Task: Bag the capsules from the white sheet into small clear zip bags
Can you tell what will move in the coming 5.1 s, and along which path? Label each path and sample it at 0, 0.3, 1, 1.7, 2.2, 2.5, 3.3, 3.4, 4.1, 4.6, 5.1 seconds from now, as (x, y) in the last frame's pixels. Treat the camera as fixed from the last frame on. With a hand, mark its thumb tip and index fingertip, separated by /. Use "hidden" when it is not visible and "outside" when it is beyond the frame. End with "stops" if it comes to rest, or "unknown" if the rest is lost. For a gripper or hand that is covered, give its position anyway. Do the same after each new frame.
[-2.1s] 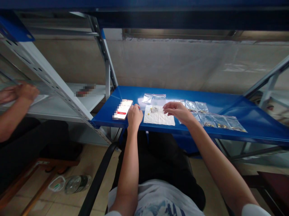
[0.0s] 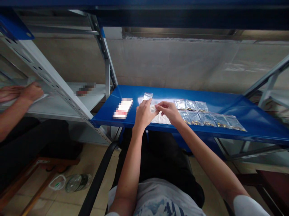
small clear zip bag: (153, 110) (149, 110) (148, 111) (148, 111) (146, 109) (148, 109) (144, 110) (144, 110) (148, 110) (144, 109) (143, 109)
left hand: (159, 109)/(153, 99) (152, 111)/(149, 101) (152, 113)/(150, 103) (153, 113)/(151, 103) (152, 111)/(148, 102) (155, 111)/(152, 102) (150, 109)/(145, 101) (150, 109)/(145, 101) (154, 111)/(150, 103) (150, 109)/(146, 102) (149, 109)/(145, 102)
right hand: (154, 105)/(157, 108) (159, 107)/(158, 108) (160, 108)/(159, 109) (160, 106)/(158, 106) (160, 103)/(158, 105) (153, 103)/(152, 105) (154, 108)/(154, 109) (154, 109)/(154, 109) (151, 103)/(151, 105) (154, 107)/(151, 108) (154, 109)/(152, 110)

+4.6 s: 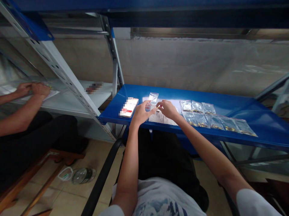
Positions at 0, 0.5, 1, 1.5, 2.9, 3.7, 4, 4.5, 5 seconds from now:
small clear zip bag: (149, 109) (149, 109) (151, 109) (152, 108) (155, 108) (155, 109) (157, 109) (156, 111) (158, 114)
left hand: (156, 109)/(152, 101) (155, 109)/(151, 101) (157, 110)/(154, 103) (157, 109)/(153, 102) (161, 110)/(157, 102) (160, 111)/(157, 102) (162, 111)/(159, 103) (163, 111)/(160, 102) (158, 111)/(157, 101)
right hand: (159, 107)/(156, 108) (159, 109)/(157, 110) (158, 105)/(158, 107) (159, 104)/(157, 104) (164, 102)/(163, 104) (170, 108)/(169, 110) (164, 104)/(164, 105) (157, 107)/(159, 111) (161, 111)/(161, 113)

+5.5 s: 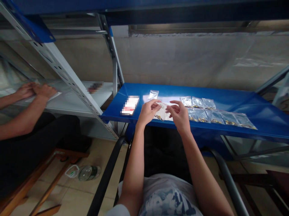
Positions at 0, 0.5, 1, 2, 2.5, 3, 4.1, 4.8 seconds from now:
small clear zip bag: (162, 112) (163, 107) (168, 108) (164, 109) (164, 108) (168, 108) (228, 105) (221, 105)
left hand: (161, 106)/(162, 102) (161, 99)/(161, 100) (164, 100)/(163, 102) (161, 101)/(161, 103) (164, 102)/(164, 102) (166, 100)/(165, 101) (220, 99)/(221, 92) (150, 100)/(148, 96)
right hand: (167, 105)/(169, 103) (168, 100)/(168, 103) (171, 100)/(171, 104) (165, 102)/(166, 103) (165, 103)/(165, 104) (168, 105)/(168, 107) (220, 104)/(227, 104) (184, 199)/(167, 180)

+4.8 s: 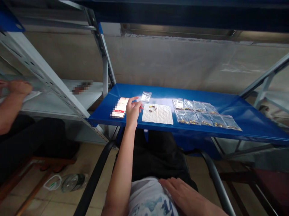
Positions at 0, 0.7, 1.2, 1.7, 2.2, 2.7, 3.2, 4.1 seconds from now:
small clear zip bag: (146, 97) (146, 97) (146, 97) (147, 97) (149, 95) (150, 109) (153, 110) (145, 112)
left hand: (141, 103)/(139, 99) (139, 107)/(138, 102) (142, 100)/(143, 98) (146, 97)/(144, 95) (146, 96)/(146, 90) (146, 107)/(146, 102) (159, 111)/(154, 98) (149, 113)/(149, 104)

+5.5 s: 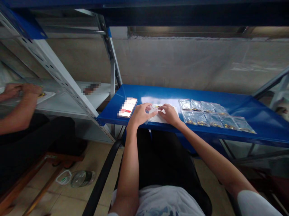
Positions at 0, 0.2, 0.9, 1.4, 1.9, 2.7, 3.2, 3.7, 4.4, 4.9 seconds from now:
right hand: (159, 112)/(157, 111) (158, 112)/(157, 112) (160, 107)/(158, 109) (160, 104)/(160, 105) (163, 106)/(161, 107) (161, 104)/(160, 105) (158, 107)/(157, 107) (159, 103)/(158, 106) (157, 107)/(155, 107) (153, 104)/(153, 106)

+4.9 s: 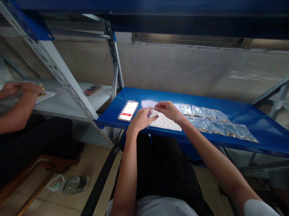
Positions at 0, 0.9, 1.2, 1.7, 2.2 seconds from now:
small clear zip bag: (151, 118) (160, 117) (161, 114) (165, 116) (167, 117)
left hand: (159, 116)/(156, 111) (157, 108)/(155, 111) (158, 106)/(157, 109) (163, 107)/(162, 110) (166, 109)/(166, 108)
right hand: (155, 108)/(155, 110) (167, 112)/(168, 109) (168, 110)/(168, 106) (167, 108)/(169, 112) (166, 110)/(167, 112)

